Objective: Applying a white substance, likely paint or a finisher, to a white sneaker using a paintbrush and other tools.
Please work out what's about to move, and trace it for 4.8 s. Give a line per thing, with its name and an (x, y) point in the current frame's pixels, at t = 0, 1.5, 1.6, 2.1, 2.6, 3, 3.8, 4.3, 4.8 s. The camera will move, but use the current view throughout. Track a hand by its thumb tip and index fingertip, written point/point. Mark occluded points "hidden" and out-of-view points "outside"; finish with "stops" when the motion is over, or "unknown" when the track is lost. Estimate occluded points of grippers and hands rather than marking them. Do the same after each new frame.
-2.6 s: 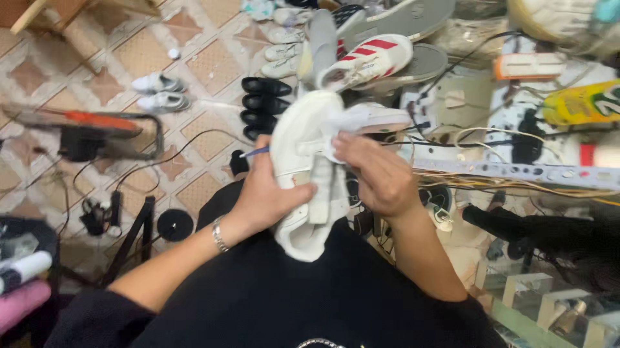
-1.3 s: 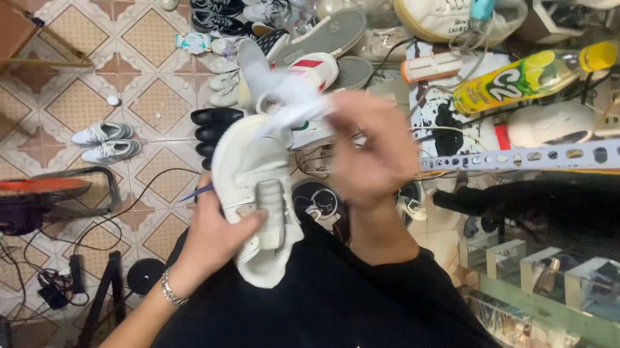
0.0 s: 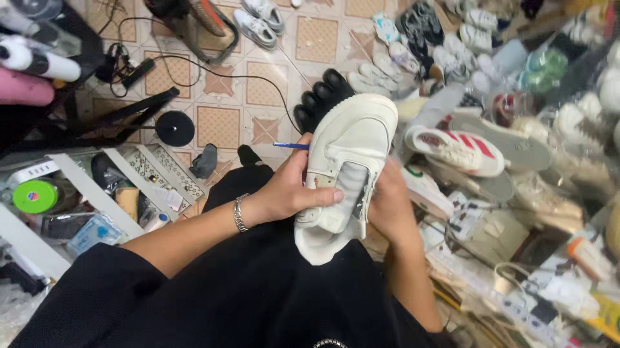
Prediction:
white sneaker: (344, 174) (58, 128) (57, 131) (31, 215) (35, 271) (57, 229) outside (21, 295) (22, 333)
blue-handled paintbrush: (293, 146) outside outside (103, 67) (7, 99) outside outside outside outside
left hand: (337, 193)/(328, 145) (38, 143)/(46, 134) (40, 142)/(45, 138) (31, 212)/outside (49, 281)/outside (43, 255)/(38, 195) outside (31, 305)/outside outside
right hand: (365, 182)/(354, 169) outside outside (70, 67)/(70, 68) (53, 155)/(37, 151) outside outside outside outside

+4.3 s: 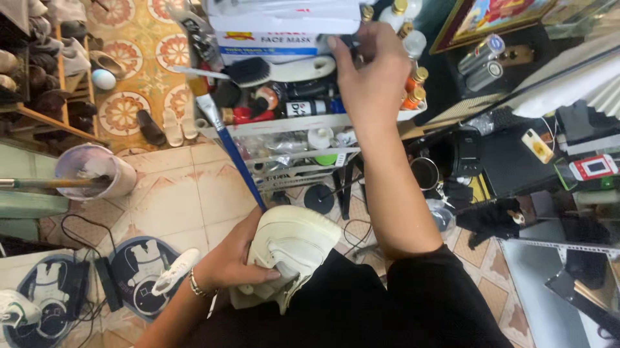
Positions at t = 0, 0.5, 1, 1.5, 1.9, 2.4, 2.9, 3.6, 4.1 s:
white sneaker: (288, 253) (260, 236) (250, 228) (229, 227) (231, 232) (223, 230) (236, 228) (315, 245) (390, 242)
blue-handled paintbrush: (229, 145) (217, 119) (239, 111) (213, 109) (210, 114) (201, 110) (223, 109) (335, 129) (378, 131)
cream squeeze bottle with black label and nozzle: (353, 50) (357, 68) (382, 100) (377, 127) (367, 117) (367, 131) (309, 270) (443, 285) (482, 278)
left hand: (279, 273)/(290, 213) (244, 252)/(271, 192) (229, 240)/(266, 191) (206, 241)/(247, 195) (208, 247)/(229, 213) (201, 243)/(240, 199) (216, 239)/(251, 200) (302, 261)/(331, 218) (388, 250)/(388, 211)
right hand: (335, 40)/(356, 34) (356, 40)/(347, 39) (400, 57)/(383, 55) (383, 82)/(397, 60) (376, 55)/(353, 69) (349, 57)/(378, 44) (324, 234)/(312, 247) (477, 279)/(451, 264) (460, 261)/(431, 266)

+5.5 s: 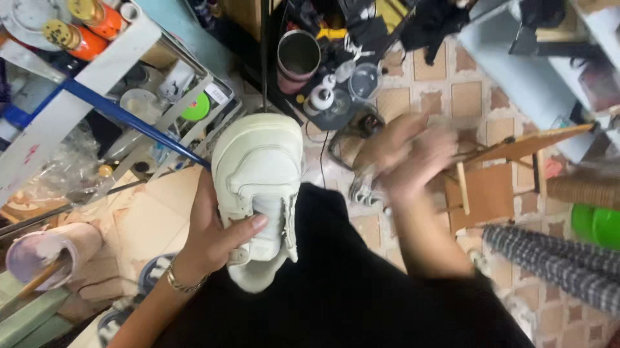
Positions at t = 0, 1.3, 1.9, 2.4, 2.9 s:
white sneaker: (258, 196) (271, 185) (265, 186) stops
blue-handled paintbrush: (107, 106) (134, 121) (148, 136) (167, 145) (166, 145)
cream squeeze bottle with black label and nozzle: (407, 150) (363, 136) (381, 155) (346, 149) (357, 144)
left hand: (259, 220)/(232, 153) (271, 213)/(243, 166) (262, 211)/(239, 160) (261, 210)/(242, 169) (260, 212)/(241, 176)
right hand: (446, 135)/(420, 143) (360, 145)/(379, 95) (369, 174)/(410, 129) (339, 176)/(370, 132) (340, 140)/(375, 130)

